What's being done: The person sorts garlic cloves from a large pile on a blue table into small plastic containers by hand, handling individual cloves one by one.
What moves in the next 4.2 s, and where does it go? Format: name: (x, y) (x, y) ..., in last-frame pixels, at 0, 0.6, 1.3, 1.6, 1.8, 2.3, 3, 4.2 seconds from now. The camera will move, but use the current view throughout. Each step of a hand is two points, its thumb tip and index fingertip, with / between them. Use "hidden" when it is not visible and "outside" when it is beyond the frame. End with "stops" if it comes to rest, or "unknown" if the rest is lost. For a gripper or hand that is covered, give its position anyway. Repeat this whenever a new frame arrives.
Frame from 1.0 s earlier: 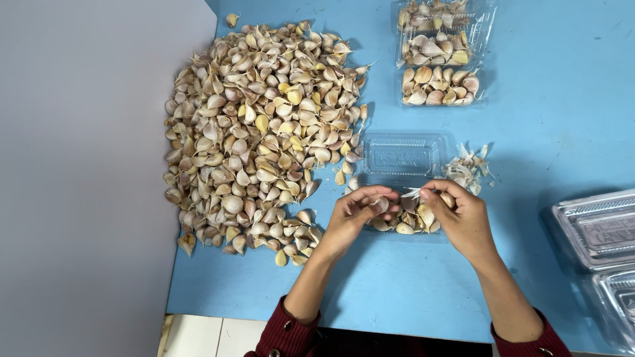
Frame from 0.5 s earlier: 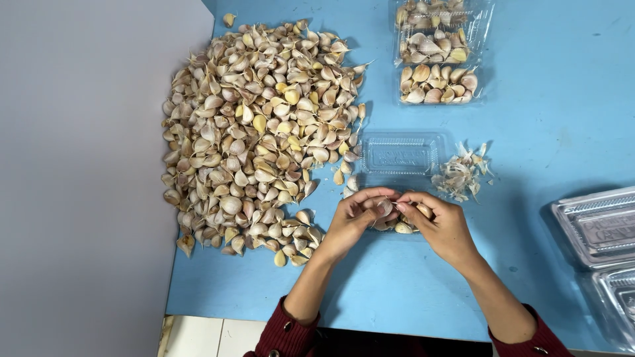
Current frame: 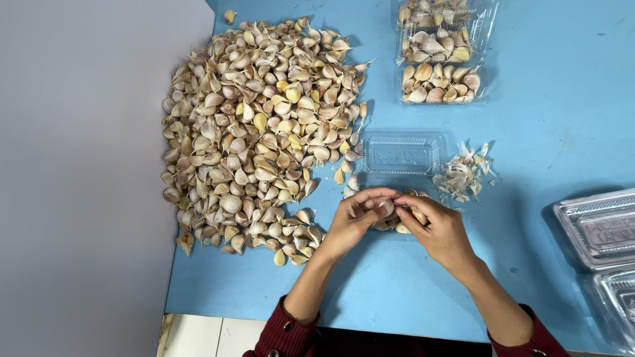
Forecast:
clear plastic clamshell container of garlic: (403, 186) (403, 186) (404, 188) (404, 187) (406, 188) (404, 189) (403, 188) (452, 99)
pale pinkish garlic clove: (386, 207) (376, 197) (358, 192) (359, 189) (359, 192) (365, 198) hidden hidden
cream-colored garlic clove: (420, 215) (465, 189) (460, 185) (458, 184) (448, 187) (435, 196) (435, 199) (496, 104)
left hand: (389, 209)/(396, 191) (379, 200)/(381, 183) (371, 191)/(368, 179) (368, 192)/(363, 177) (370, 196)/(365, 179) (373, 206)/(373, 188) (362, 195)/(359, 179) (403, 110)/(401, 93)
right hand: (401, 208)/(396, 199) (449, 180)/(448, 177) (444, 185)/(436, 178) (447, 187)/(446, 175) (437, 193)/(440, 178) (436, 193)/(430, 185) (445, 191)/(445, 177) (511, 111)/(505, 82)

